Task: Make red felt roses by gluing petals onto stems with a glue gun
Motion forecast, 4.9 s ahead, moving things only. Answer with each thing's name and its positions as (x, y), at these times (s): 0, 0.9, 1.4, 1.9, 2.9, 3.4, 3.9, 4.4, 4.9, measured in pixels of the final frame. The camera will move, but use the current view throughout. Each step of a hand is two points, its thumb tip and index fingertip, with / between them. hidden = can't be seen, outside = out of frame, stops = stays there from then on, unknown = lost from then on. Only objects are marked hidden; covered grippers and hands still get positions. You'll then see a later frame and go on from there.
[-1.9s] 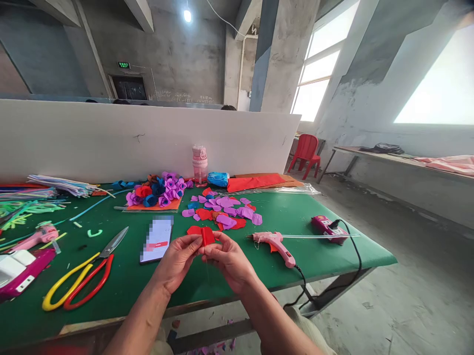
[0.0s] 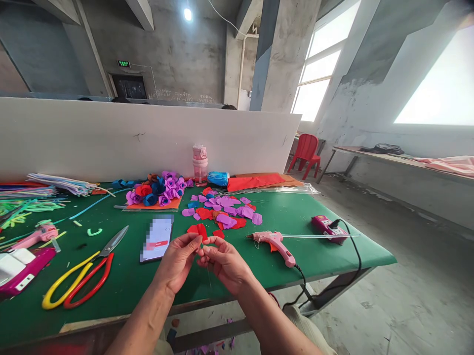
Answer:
red felt rosebud on wire stem: (202, 235) (201, 234) (200, 233) (199, 234) (198, 232) (199, 232) (213, 235) stops
left hand: (204, 238)/(202, 240) (202, 236)/(202, 242) (202, 238)/(204, 242) (202, 237)/(202, 238) (202, 239)/(201, 240) (204, 240)/(201, 241) (214, 244)/(211, 248) (215, 247)/(211, 250) (213, 250)/(211, 250)
right hand: (206, 249)/(206, 243) (206, 247)/(204, 251) (206, 248)/(204, 251) (206, 248)/(204, 251) (206, 248)/(204, 251) (209, 244)/(211, 243) (214, 242)/(217, 245) (217, 245)/(219, 247) (217, 245)/(219, 247)

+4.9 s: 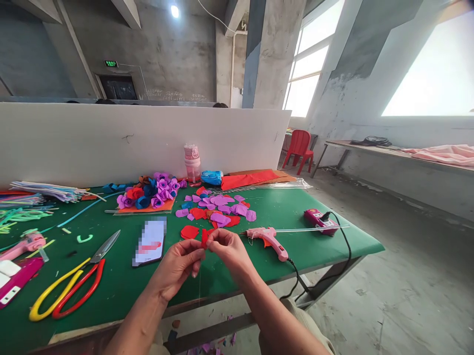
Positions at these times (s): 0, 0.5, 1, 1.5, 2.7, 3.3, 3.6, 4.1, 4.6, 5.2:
red felt rosebud on wire stem: (205, 238) (207, 240) (207, 239) (205, 238) (187, 234) (179, 238) (187, 232) (182, 238) (179, 238) (188, 232)
left hand: (205, 249)/(203, 250) (206, 251)/(205, 252) (208, 252)/(207, 253) (208, 250)/(204, 252) (191, 240)/(191, 241) (188, 242)/(181, 250) (190, 242)/(192, 236) (187, 243)/(192, 244) (185, 244)/(183, 251) (187, 238)/(191, 247)
right hand: (208, 244)/(210, 246) (212, 237)/(209, 237) (208, 241)/(207, 246) (215, 236)/(209, 243) (190, 258)/(193, 262) (188, 260)/(187, 263) (192, 251)/(189, 259) (193, 257)/(188, 265) (189, 258)/(187, 265) (195, 252)/(191, 259)

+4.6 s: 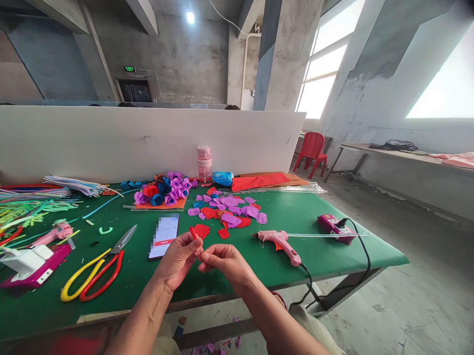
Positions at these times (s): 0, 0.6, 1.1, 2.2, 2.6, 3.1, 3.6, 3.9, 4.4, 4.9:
red felt rosebud on wire stem: (194, 235) (203, 229) (195, 237) (201, 230) (198, 234) (201, 228) (133, 206) (204, 245) (231, 257) (241, 266)
left hand: (200, 240)/(198, 248) (202, 235)/(205, 244) (203, 240)/(196, 248) (200, 239)/(205, 231) (203, 238)/(202, 244) (208, 239)/(212, 248) (156, 223)/(167, 221) (236, 289)/(233, 280) (240, 280)/(239, 281) (217, 273)/(220, 263)
right hand: (204, 254)/(201, 261) (209, 249)/(205, 256) (202, 257)/(199, 264) (208, 251)/(205, 257) (207, 253)/(203, 259) (206, 250)/(203, 257) (189, 312)/(190, 313) (233, 275)/(229, 267) (241, 275)/(233, 267) (239, 279)/(238, 278)

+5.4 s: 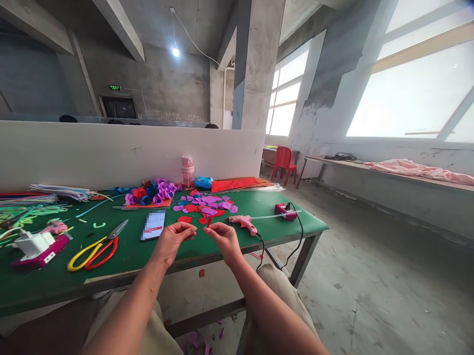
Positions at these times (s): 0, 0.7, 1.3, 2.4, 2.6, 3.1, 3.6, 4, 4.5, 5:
red felt rosebud on wire stem: (210, 222) (209, 222) (210, 225) (179, 182) (173, 184) (163, 186) (172, 189) (177, 189) (178, 189) (174, 189)
left hand: (197, 229)/(195, 230) (206, 240)/(208, 235) (210, 238)/(209, 242) (183, 194)/(180, 198) (184, 198)/(180, 200) (173, 198)/(171, 202) (182, 202)/(180, 205) stops
right hand: (205, 230)/(207, 232) (207, 229)/(206, 231) (206, 231)/(206, 233) (215, 226)/(216, 236) (208, 222)/(208, 227) (203, 195)/(204, 198) (209, 209)/(210, 209) (213, 195)/(213, 197) (215, 202)/(216, 204) (225, 192)/(225, 194)

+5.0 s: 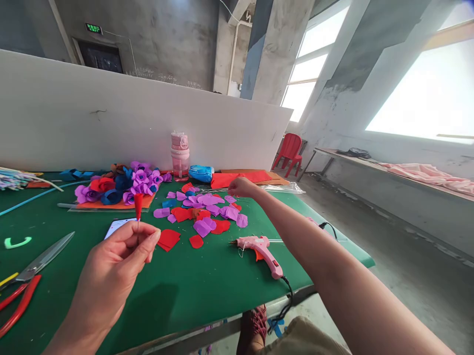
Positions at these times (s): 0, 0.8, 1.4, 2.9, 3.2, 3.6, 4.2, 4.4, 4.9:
red felt petal: (221, 227) (221, 227) (223, 212) (172, 244) stops
red felt petal: (202, 215) (202, 215) (202, 215) (203, 216) (203, 215) (203, 216) (209, 202) (208, 206) (201, 215)
right hand: (230, 193)/(230, 196) (226, 212)/(225, 209) (228, 211)/(228, 210) (207, 217)/(200, 212) (206, 220)/(200, 213) (206, 218)/(200, 211) (210, 203)/(206, 204) (210, 208)/(209, 208) (201, 220)/(203, 216)

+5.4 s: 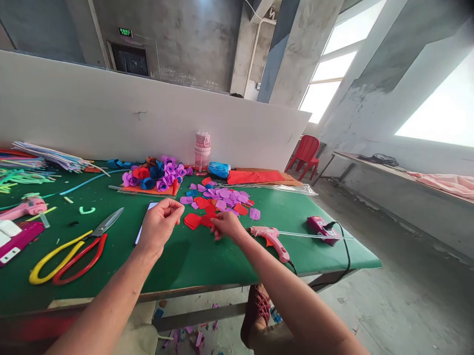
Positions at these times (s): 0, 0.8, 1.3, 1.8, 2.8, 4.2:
red felt petal: hidden hidden hidden hidden (223, 193) (217, 240)
right hand: (210, 220)/(210, 223) (222, 208)/(217, 208) (219, 203)/(212, 207) (224, 206)/(218, 205) (224, 190)/(227, 191) (222, 208)/(219, 206)

